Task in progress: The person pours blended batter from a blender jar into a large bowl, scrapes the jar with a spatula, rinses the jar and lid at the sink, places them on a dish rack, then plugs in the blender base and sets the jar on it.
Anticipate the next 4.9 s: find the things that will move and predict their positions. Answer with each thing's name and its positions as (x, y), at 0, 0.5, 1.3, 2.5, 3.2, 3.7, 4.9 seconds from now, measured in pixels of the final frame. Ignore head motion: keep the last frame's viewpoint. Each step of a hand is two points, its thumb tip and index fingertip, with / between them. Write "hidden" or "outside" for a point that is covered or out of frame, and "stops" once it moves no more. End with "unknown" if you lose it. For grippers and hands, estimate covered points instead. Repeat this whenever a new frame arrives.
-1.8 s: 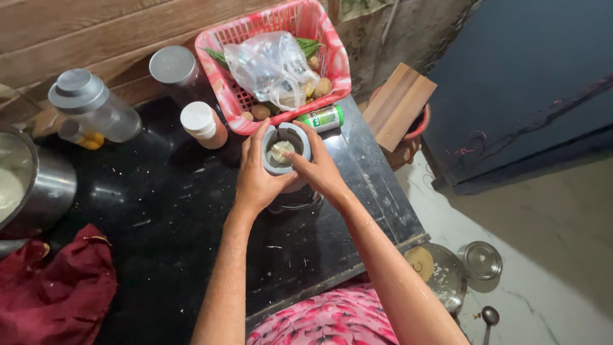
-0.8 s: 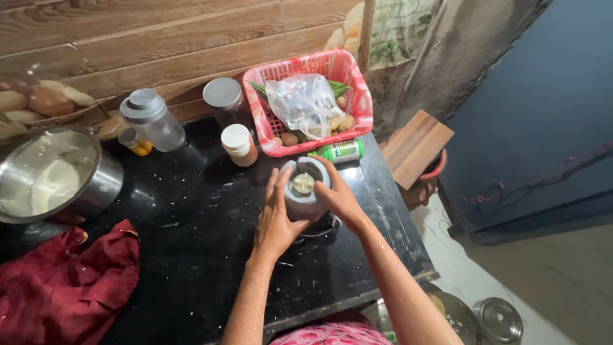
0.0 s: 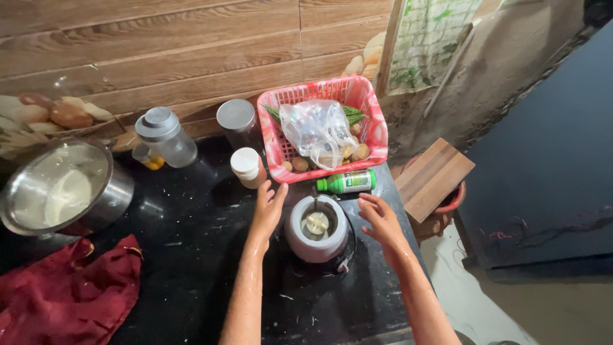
black and grey blender base: (318, 233) (318, 233) (187, 201) (192, 148) (185, 138) (189, 145) (189, 145)
clear jar with grey lid: (167, 138) (167, 138) (167, 138) (152, 131) (145, 133) (142, 141) (142, 141)
dark red cloth: (72, 295) (72, 295) (72, 295) (72, 295) (72, 295) (72, 295) outside
left hand: (285, 187)/(270, 181) (266, 210)/(264, 208) (170, 193)/(159, 176) (156, 138)/(127, 106) (152, 142)/(107, 105) (68, 197)/(12, 182) (68, 340)/(55, 319)
right hand: (361, 203)/(360, 196) (336, 200)/(331, 208) (192, 196)/(210, 177) (193, 136)/(223, 140) (178, 147)/(210, 122) (179, 189)/(201, 174) (168, 261)/(184, 243)

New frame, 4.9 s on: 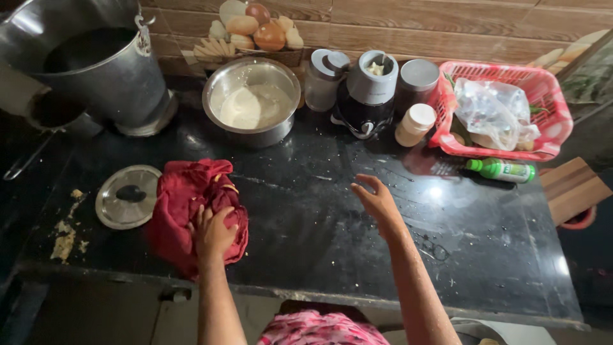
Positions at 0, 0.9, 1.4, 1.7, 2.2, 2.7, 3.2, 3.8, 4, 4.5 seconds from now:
dark red cloth: (198, 215) (210, 222) stops
left hand: (238, 225)/(231, 205) (252, 216)/(249, 212) (199, 170)/(197, 160) (177, 146)/(178, 142) (218, 126)/(201, 121) (225, 115)/(208, 111) (229, 111)/(208, 108) (225, 119)/(213, 114) (224, 115)/(212, 107) (226, 113)/(217, 103)
right hand: (354, 186)/(358, 177) (366, 201)/(369, 190) (333, 171)/(337, 164) (303, 165)/(308, 159) (295, 157)/(301, 153) (302, 144)/(306, 140) (303, 142)/(307, 140) (314, 142)/(319, 138) (319, 140)/(328, 134) (326, 145)/(335, 139)

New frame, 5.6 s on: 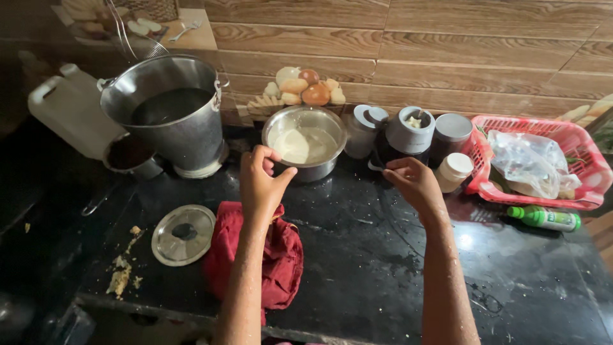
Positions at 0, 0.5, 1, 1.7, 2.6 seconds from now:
left hand: (290, 169)/(277, 163) (311, 227)/(299, 187) (320, 173)/(299, 138) (302, 162)/(288, 132) (308, 157)/(293, 126)
right hand: (388, 173)/(393, 167) (402, 218)/(411, 190) (405, 180)/(441, 137) (426, 173)/(459, 140) (430, 170)/(460, 139)

